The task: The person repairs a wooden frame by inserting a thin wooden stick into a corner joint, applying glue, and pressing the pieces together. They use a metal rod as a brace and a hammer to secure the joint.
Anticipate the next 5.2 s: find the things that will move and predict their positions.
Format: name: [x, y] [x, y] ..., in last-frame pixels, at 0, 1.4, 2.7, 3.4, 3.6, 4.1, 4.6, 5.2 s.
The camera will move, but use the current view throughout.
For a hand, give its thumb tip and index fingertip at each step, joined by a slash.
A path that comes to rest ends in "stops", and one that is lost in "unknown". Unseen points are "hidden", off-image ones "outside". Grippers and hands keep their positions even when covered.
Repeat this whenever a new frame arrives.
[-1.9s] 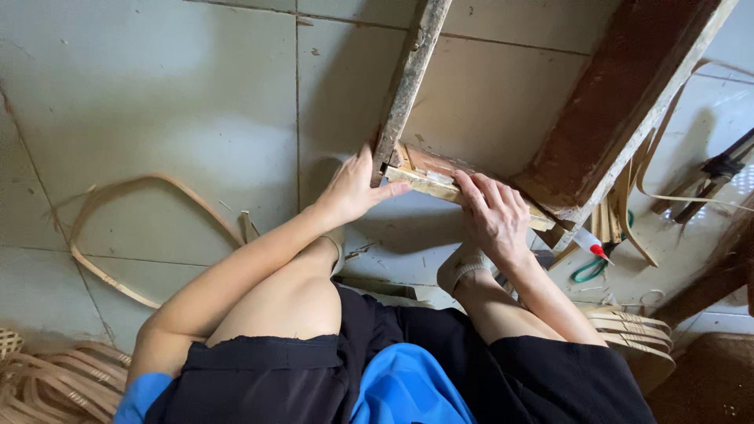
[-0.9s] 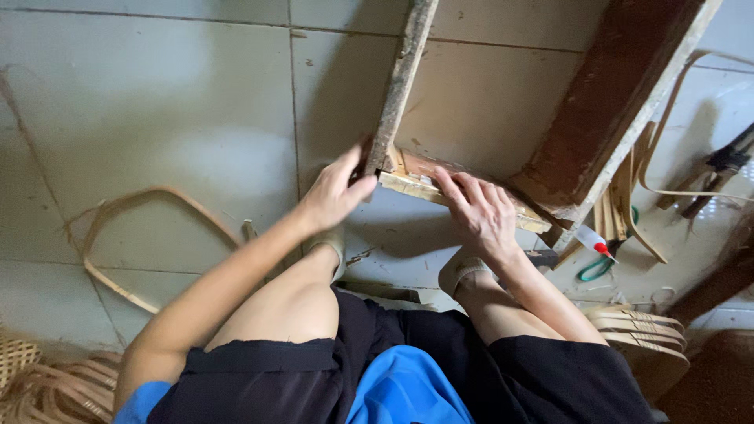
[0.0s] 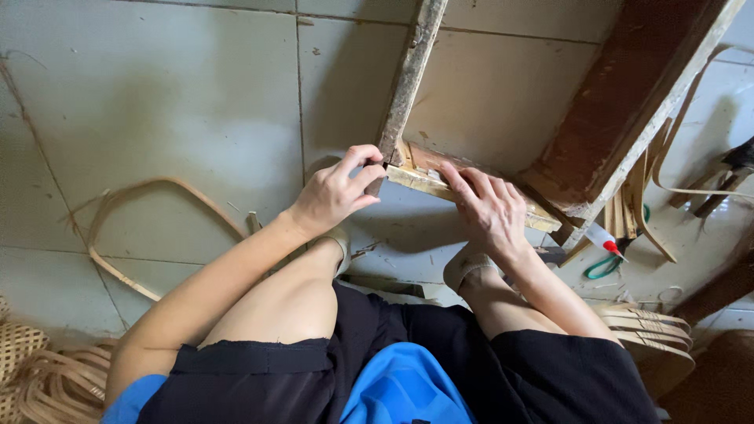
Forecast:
wooden frame: [528, 104] [520, 114] [514, 127] [498, 111] [514, 114] [509, 109] [510, 114] [508, 118]
left hand: [374, 204]/[379, 173] [398, 172]/[380, 121] [398, 175]/[388, 133] [392, 171]/[377, 131] [393, 172]/[377, 134] [395, 171]/[379, 132] [396, 170]/[379, 132] [404, 193]/[381, 136]
right hand: [464, 195]/[444, 163] [452, 201]/[439, 167] [528, 237]/[616, 208] [540, 238]/[601, 196] [526, 227]/[538, 199] [517, 235]/[554, 193] [533, 231]/[592, 197] [531, 224]/[621, 194]

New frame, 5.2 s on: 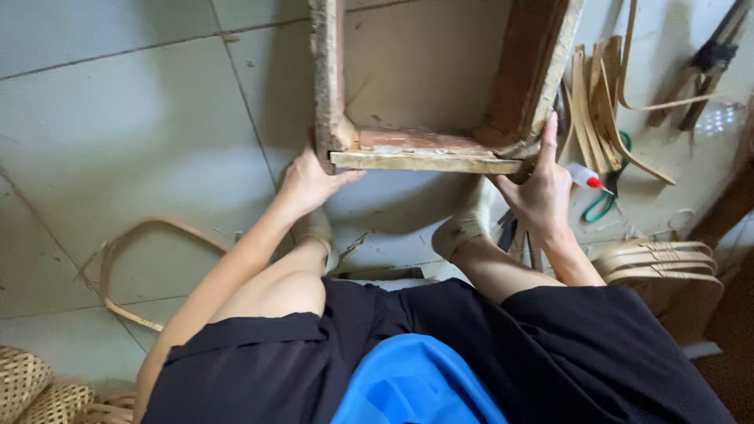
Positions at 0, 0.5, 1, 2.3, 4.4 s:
wooden frame: [434, 73] [446, 48] [443, 54] [425, 71] outside
left hand: [361, 174]/[326, 128] [349, 168]/[322, 127] [345, 159]/[326, 125] [321, 169]/[323, 144] [335, 154]/[317, 135]
right hand: [491, 170]/[563, 113] [495, 185]/[557, 122] [486, 183]/[559, 115] [486, 176]/[553, 113] [317, 95]/[301, 84]

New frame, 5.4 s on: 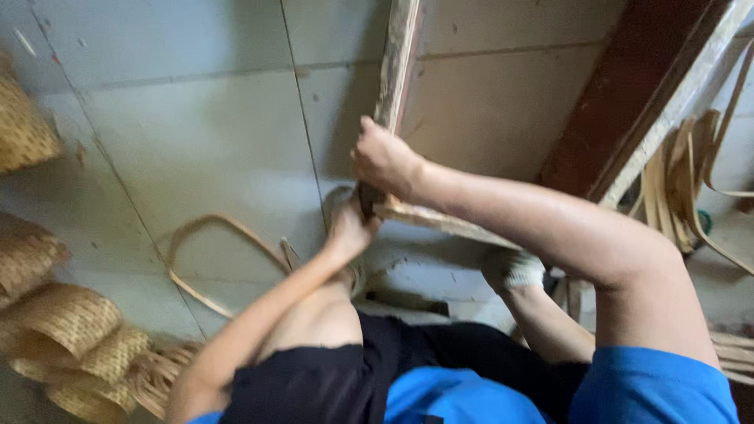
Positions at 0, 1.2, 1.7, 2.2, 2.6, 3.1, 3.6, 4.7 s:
wooden frame: [524, 100] [494, 115] [507, 126] [512, 125] [514, 123] [513, 132] [506, 137] [509, 116]
left hand: [375, 219]/[375, 200] [375, 222]/[370, 197] [387, 211]/[377, 195] [397, 207]/[382, 199] [396, 209]/[383, 204] [401, 209]/[385, 193] [404, 216]/[396, 215] [372, 148]/[389, 161]
right hand: [373, 181]/[379, 171] [362, 186]/[372, 175] [429, 236]/[418, 185] [428, 214]/[422, 190] [423, 213]/[421, 190] [424, 209]/[423, 189] [418, 212]/[419, 195] [624, 212]/[632, 188]

